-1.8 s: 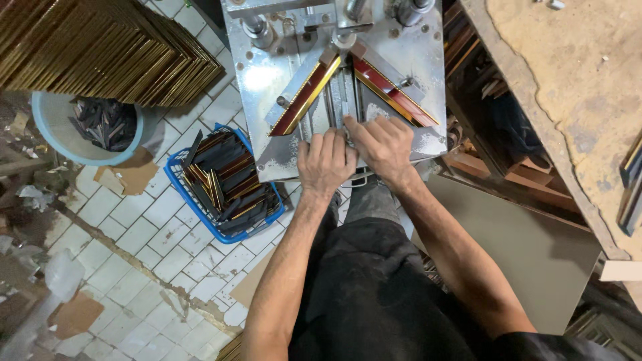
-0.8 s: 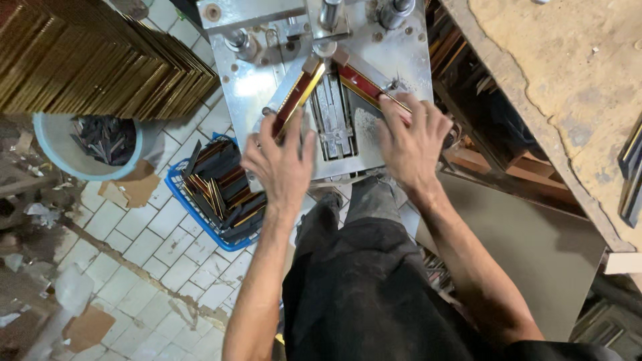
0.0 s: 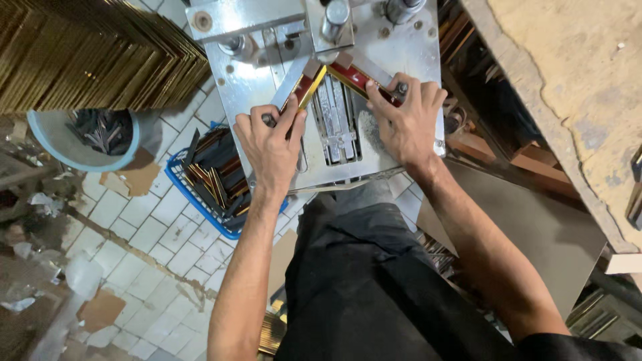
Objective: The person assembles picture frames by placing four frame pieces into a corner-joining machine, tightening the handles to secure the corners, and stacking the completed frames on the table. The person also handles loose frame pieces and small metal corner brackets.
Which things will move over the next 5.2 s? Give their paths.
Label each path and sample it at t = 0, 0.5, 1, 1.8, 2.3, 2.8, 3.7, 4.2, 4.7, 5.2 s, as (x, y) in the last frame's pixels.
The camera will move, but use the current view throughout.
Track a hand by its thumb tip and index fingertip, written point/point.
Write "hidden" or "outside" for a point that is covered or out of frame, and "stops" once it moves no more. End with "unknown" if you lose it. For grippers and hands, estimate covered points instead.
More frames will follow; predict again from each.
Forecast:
red and gold frame piece: (301, 95) (299, 93) (268, 105) (273, 100) (273, 100) (273, 100) (273, 100) (273, 100) (273, 100) (305, 195)
red and gold frame piece: (361, 83) (356, 81) (360, 90) (360, 90) (360, 90) (360, 90) (360, 90) (360, 90) (360, 90) (283, 108)
red and gold frame piece: hidden hidden hidden (465, 108) (281, 154) (265, 182) (293, 85) (302, 87) (302, 81) (373, 89)
red and gold frame piece: hidden hidden hidden (497, 156) (371, 177) (371, 154) (370, 97) (352, 77) (345, 72) (383, 184)
left hand: (305, 118)/(295, 102) (298, 115)/(289, 101) (239, 122)/(223, 114) (454, 145)/(429, 108) (301, 164)/(317, 157) (284, 192)/(276, 191) (288, 124)/(282, 108) (299, 114)/(292, 97) (310, 116)/(302, 95) (288, 142)/(277, 132)
right hand: (373, 107)/(367, 86) (363, 106)/(365, 87) (587, 119)/outside (513, 155)/(528, 127) (352, 171)/(339, 148) unknown

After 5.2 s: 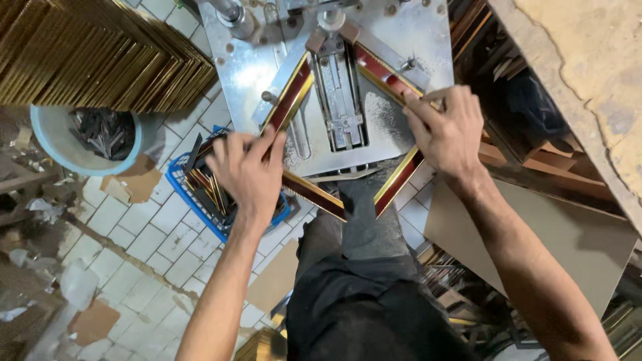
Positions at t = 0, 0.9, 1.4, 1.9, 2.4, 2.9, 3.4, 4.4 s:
red and gold frame piece: (313, 195) (329, 178) (291, 199) (376, 69) (366, 67) (400, 122) outside outside
red and gold frame piece: (289, 98) (306, 80) (365, 131) (382, 161) (380, 166) (441, 180) outside outside
red and gold frame piece: (386, 77) (361, 63) (394, 197) (329, 180) (327, 176) (392, 233) outside outside
red and gold frame piece: (398, 182) (381, 173) (340, 225) (303, 80) (309, 78) (340, 157) outside outside
left hand: (294, 137)/(282, 127) (314, 98)/(301, 88) (287, 99)/(263, 82) (305, 119)/(297, 112) (308, 100)/(299, 84) (336, 187)/(322, 173) (516, 161)/(522, 130) (354, 187)/(339, 183)
right hand: (395, 109)/(391, 88) (372, 86)/(371, 70) (318, 142)/(312, 125) (394, 104)/(402, 87) (378, 93)/(377, 73) (426, 206)/(423, 196) (639, 103)/outside (417, 194)/(401, 188)

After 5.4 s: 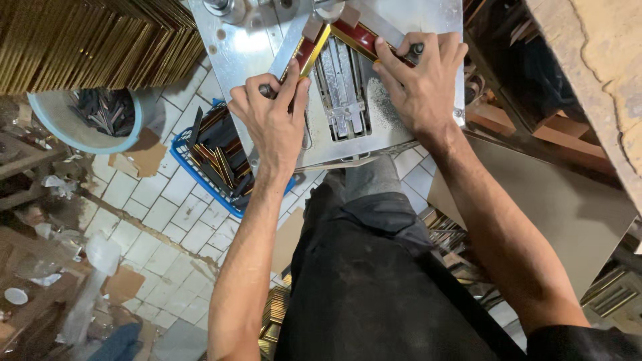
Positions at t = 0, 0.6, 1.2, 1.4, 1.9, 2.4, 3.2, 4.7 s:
red and gold frame piece: (308, 55) (308, 67) (294, 83) (294, 83) (294, 83) (294, 83) (294, 83) hidden
red and gold frame piece: (361, 40) (359, 48) (386, 66) (386, 66) (386, 66) (386, 66) (386, 66) (367, 149)
red and gold frame piece: hidden hidden outside outside (476, 112) (410, 164) (306, 74) (326, 95)
red and gold frame piece: hidden hidden outside outside outside (418, 144) (387, 76) (429, 164)
left hand: (308, 86)/(297, 66) (290, 82)/(281, 71) (403, 146)/(400, 134) (532, 132)/(523, 96) (465, 135)/(462, 129) (413, 173)/(411, 154) (297, 104)/(289, 87) (330, 144)/(332, 129)
right hand: (383, 71)/(383, 49) (363, 71)/(367, 54) outside outside/(639, 125) outside (423, 169)/(423, 138) (404, 109)/(407, 91) (388, 99)/(368, 77)

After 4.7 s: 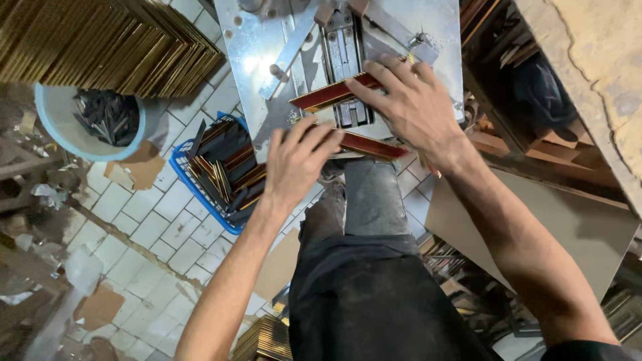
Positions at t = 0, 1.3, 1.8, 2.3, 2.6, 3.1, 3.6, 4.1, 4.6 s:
red and gold frame piece: hidden (302, 149) (377, 41) (371, 34) (388, 76) outside hidden hidden hidden
red and gold frame piece: (369, 147) (369, 106) (386, 140) (383, 142) (421, 136) outside stops
red and gold frame piece: (331, 94) (400, 180) (331, 151) (332, 151) (363, 179) outside stops
red and gold frame piece: (429, 162) (338, 208) (312, 53) (312, 46) (323, 112) outside stops
red and gold frame piece: hidden hidden hidden hidden hidden hidden outside (475, 197) (307, 80)
red and gold frame piece: hidden hidden hidden hidden hidden hidden outside (455, 203) (387, 75)
left hand: (332, 147)/(335, 131) (273, 94)/(250, 69) (308, 98)/(296, 85) (312, 74)/(301, 61) (325, 136)/(310, 129) (415, 162)/(413, 136) (494, 157)/(496, 134) (411, 164)/(403, 151) (307, 113)/(294, 93)
right hand: (389, 104)/(370, 82) (327, 111)/(324, 95) (400, 77)/(410, 58) (373, 61)/(378, 34) (407, 148)/(439, 130) (612, 79)/outside outside (461, 152)/(435, 140) (397, 110)/(406, 78)

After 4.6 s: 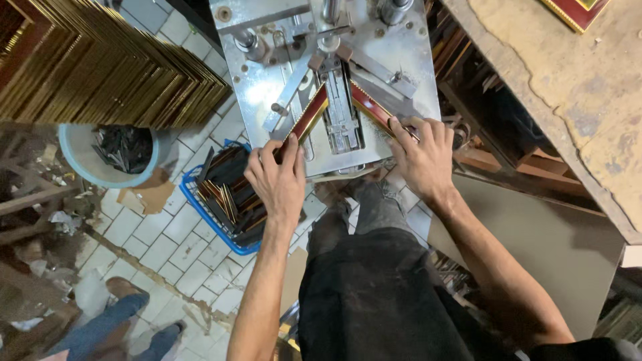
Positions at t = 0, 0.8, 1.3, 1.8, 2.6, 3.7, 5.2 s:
red and gold frame piece: (306, 118) (312, 86) (309, 97) (289, 105) (289, 105) (289, 105) (292, 223)
red and gold frame piece: (375, 110) (358, 81) (348, 78) (365, 98) (365, 98) (365, 98) (331, 150)
red and gold frame piece: hidden hidden hidden hidden (515, 192) (311, 86) (365, 109)
red and gold frame piece: hidden hidden hidden hidden (490, 135) (380, 99) (402, 185)
left hand: (307, 145)/(295, 128) (312, 117)/(303, 102) (302, 115)/(291, 104) (247, 123)/(227, 117) (500, 178)/(530, 169) (306, 117)/(298, 104) (314, 160)/(309, 148)
right hand: (388, 139)/(392, 112) (368, 104)/(367, 81) (353, 103)/(362, 86) (586, 114)/outside (479, 177)/(457, 173) (397, 118)/(397, 102) (391, 128)/(383, 105)

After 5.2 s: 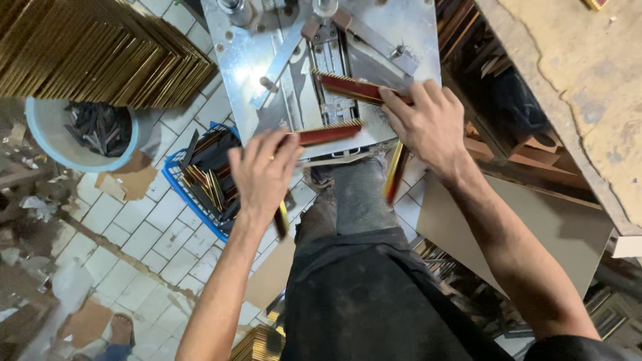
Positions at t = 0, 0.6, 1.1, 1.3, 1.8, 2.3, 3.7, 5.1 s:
red and gold frame piece: (281, 213) (323, 163) (300, 174) (322, 130) (357, 49) (356, 58) outside hidden
red and gold frame piece: (323, 134) (302, 68) (356, 95) (382, 120) (372, 151) (370, 156) outside hidden
red and gold frame piece: (359, 90) (353, 57) (396, 130) (377, 190) (323, 164) (321, 166) outside hidden
red and gold frame piece: (396, 172) (371, 159) (350, 198) (318, 196) (305, 57) (306, 65) outside hidden
red and gold frame piece: hidden hidden hidden hidden hidden hidden outside (249, 128)
left hand: (304, 145)/(298, 132) (306, 91)/(295, 77) (291, 81)/(270, 59) (276, 118)/(268, 103) (307, 84)/(298, 66) (308, 81)/(299, 73) (375, 164)/(355, 154) (244, 142)/(222, 117)
right hand: (386, 111)/(379, 86) (363, 78)/(364, 58) (315, 128)/(305, 109) (349, 111)/(350, 90) (376, 84)/(378, 64) (369, 88)/(371, 65) outside (411, 101)/(437, 96)

